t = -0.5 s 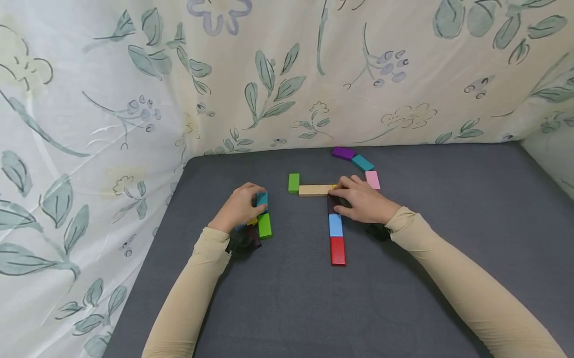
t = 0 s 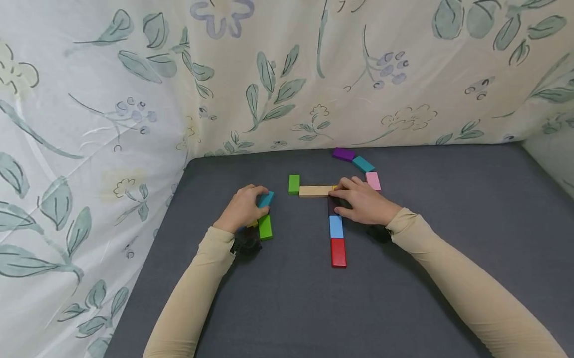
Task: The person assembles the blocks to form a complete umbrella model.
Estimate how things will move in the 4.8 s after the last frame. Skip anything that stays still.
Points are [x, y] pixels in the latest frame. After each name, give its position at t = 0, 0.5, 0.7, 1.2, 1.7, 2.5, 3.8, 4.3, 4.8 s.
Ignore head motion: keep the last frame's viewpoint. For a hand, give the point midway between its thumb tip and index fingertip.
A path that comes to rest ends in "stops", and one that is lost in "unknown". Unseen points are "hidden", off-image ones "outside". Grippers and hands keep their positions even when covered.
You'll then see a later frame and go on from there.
teal rectangular block: [265, 200] [267, 193] [271, 179] [295, 160] [303, 165] stops
left hand: [271, 200] [271, 194] [275, 182] [297, 162] [304, 165] [307, 168] [305, 167] [302, 166] [287, 194]

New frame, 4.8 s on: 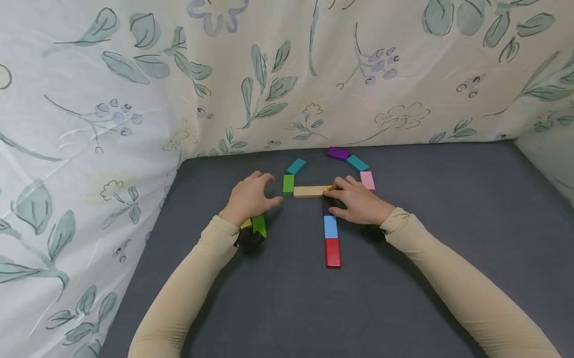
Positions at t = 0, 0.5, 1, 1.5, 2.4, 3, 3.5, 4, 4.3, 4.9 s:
green rectangular block: [259, 226] [259, 226] [260, 228] [266, 226] [267, 223] [274, 204] [296, 164] [313, 152] [317, 153] [319, 152]
left hand: [279, 190] [270, 222] [270, 230] [273, 231] [272, 228] [279, 206] [300, 168] [314, 154] stops

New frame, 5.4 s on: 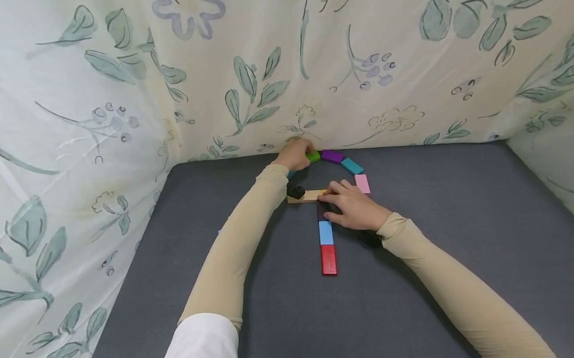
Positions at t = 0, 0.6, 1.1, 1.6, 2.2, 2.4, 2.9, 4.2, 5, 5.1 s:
left hand: [311, 156] [299, 164] [302, 162] [293, 167] [286, 181] [287, 183] [287, 182] [287, 179] [260, 205] [255, 212]

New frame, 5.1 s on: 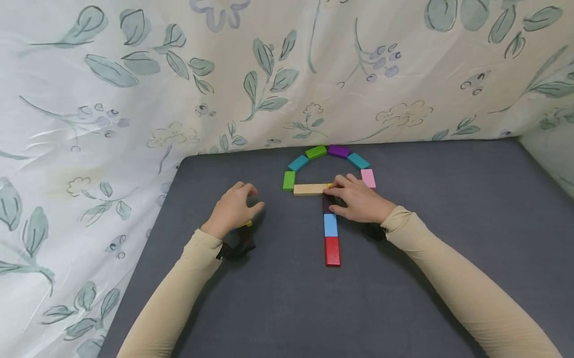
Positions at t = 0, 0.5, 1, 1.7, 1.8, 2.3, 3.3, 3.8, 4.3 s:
yellow rectangular block: [248, 224] [243, 214] [244, 217] [247, 217] [251, 218] [295, 253] [311, 277] [323, 284] [326, 286]
left hand: [262, 201] [248, 220] [249, 220] [252, 221] [257, 223] [300, 260] [315, 287] [324, 295] [328, 296]

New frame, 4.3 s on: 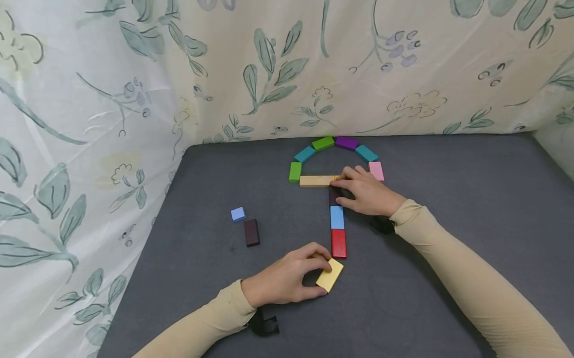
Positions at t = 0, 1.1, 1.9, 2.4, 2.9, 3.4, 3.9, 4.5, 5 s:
dark brown rectangular block: [251, 233] [251, 233] [251, 233] [251, 232] [251, 232] [250, 227] [263, 242] [298, 269] [303, 277]
left hand: [331, 286] [338, 282] [336, 281] [288, 244] [255, 241] [252, 236] [267, 245] [301, 270] [308, 282]

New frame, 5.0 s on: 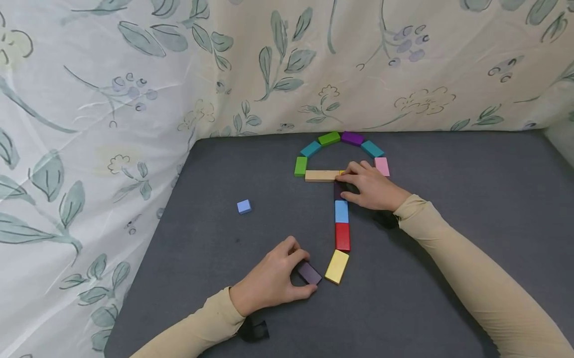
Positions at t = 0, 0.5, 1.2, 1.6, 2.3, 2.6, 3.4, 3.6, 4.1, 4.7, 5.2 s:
dark brown rectangular block: [309, 272] [311, 274] [314, 279] [317, 281] hidden hidden [307, 273] stops
small light blue cube: [244, 207] [244, 207] [244, 207] [244, 207] [244, 207] [244, 207] [244, 207] [244, 207] [242, 202] [268, 224] [291, 248]
left hand: [314, 277] [317, 278] [326, 283] [329, 283] [335, 282] [334, 282] [264, 216] [255, 212] [247, 205] [271, 227] [294, 251]

